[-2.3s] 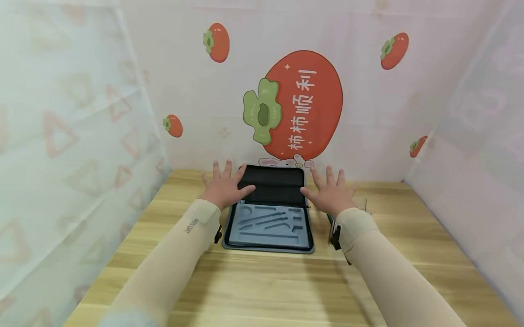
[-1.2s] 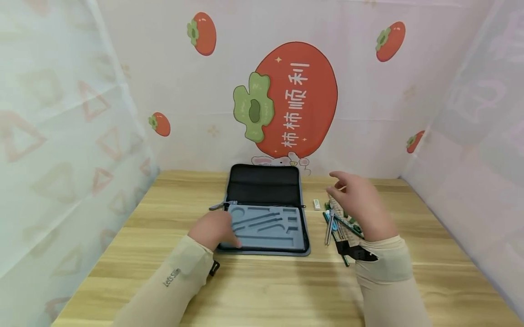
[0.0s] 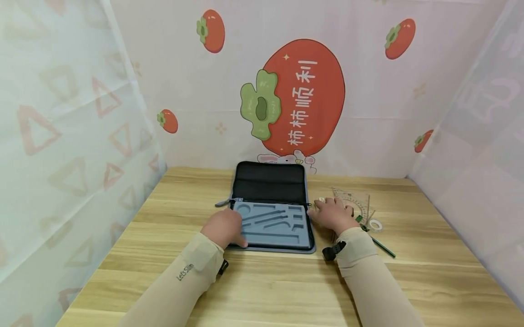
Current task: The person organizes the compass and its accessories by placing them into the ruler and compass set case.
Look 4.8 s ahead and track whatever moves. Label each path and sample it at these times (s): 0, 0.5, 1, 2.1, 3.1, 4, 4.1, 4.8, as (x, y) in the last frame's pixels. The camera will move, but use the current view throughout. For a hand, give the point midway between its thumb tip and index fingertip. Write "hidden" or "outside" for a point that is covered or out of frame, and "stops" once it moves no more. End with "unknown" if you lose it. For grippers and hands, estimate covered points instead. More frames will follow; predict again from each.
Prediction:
small white eraser: (322, 200) (314, 200) (306, 200) (296, 204) (291, 206) (291, 205) (291, 205) hidden
left hand: (236, 243) (236, 243) (236, 243) (235, 240) (249, 216) (238, 236) stops
right hand: (308, 207) (315, 208) (301, 195) (290, 211) (284, 211) (285, 210) (285, 211) (291, 212)

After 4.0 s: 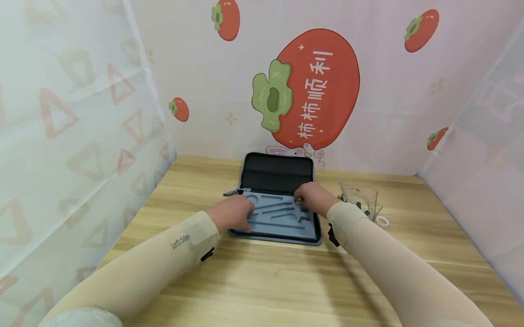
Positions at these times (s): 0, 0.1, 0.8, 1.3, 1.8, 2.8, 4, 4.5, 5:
white tape roll: (382, 221) (382, 221) (382, 221) (382, 221) (382, 219) (381, 215) (298, 197) (269, 200) (256, 199)
right hand: (293, 203) (293, 204) (299, 206) (297, 210) (335, 205) (378, 218) (292, 200) (265, 204) (252, 205)

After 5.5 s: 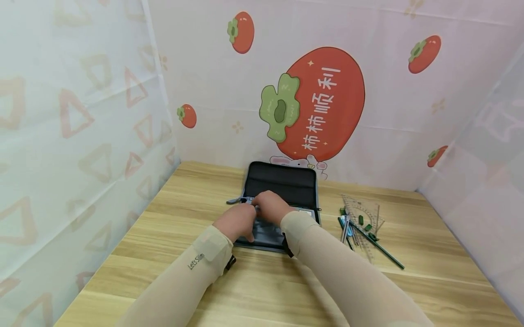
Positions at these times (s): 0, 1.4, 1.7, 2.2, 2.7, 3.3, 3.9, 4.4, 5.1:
small blue utility knife: (346, 226) (346, 226) (346, 226) (346, 226) (346, 226) (346, 225) (346, 224) (339, 226) (312, 216)
right hand: (248, 213) (251, 220) (253, 221) (251, 231) (257, 239) (313, 211) (343, 222) (334, 227) (307, 218)

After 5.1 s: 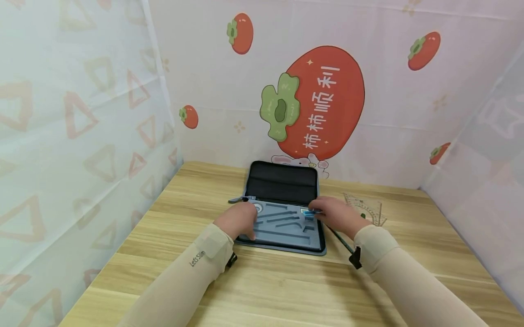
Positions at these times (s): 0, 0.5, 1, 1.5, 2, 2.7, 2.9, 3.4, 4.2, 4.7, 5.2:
small blue utility knife: (312, 214) (291, 220) (284, 225) (283, 227) (283, 228) (283, 226) (282, 228) (283, 228) (288, 226) stops
small green pencil sharpener: (344, 209) (344, 209) (344, 209) (344, 209) (344, 209) (344, 209) (344, 209) (344, 209) hidden hidden (325, 209)
right hand: (308, 216) (290, 223) (281, 227) (280, 230) (281, 229) (277, 229) (278, 231) (280, 234) (335, 210) (337, 214) (321, 212)

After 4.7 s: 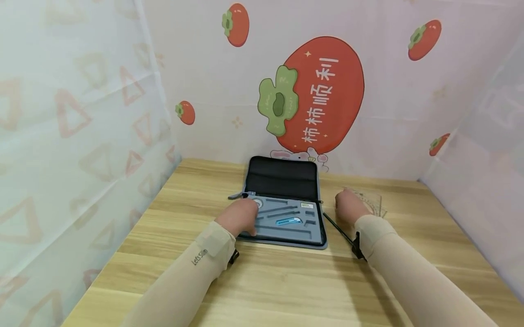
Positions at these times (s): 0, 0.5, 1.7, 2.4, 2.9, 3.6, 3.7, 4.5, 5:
small green pencil sharpener: hidden (326, 204) (310, 209) (311, 211) stops
right hand: (337, 208) (321, 207) (304, 214) (305, 218) (304, 217) (305, 220) (304, 221) (344, 219) (351, 226)

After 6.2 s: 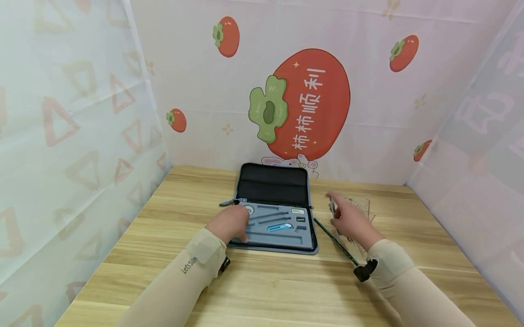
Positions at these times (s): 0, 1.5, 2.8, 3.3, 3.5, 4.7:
silver drawing compass: (333, 208) (319, 197) (301, 205) (269, 219) (262, 222) (253, 225)
right hand: (325, 210) (316, 209) (300, 208) (272, 220) (266, 222) (255, 234)

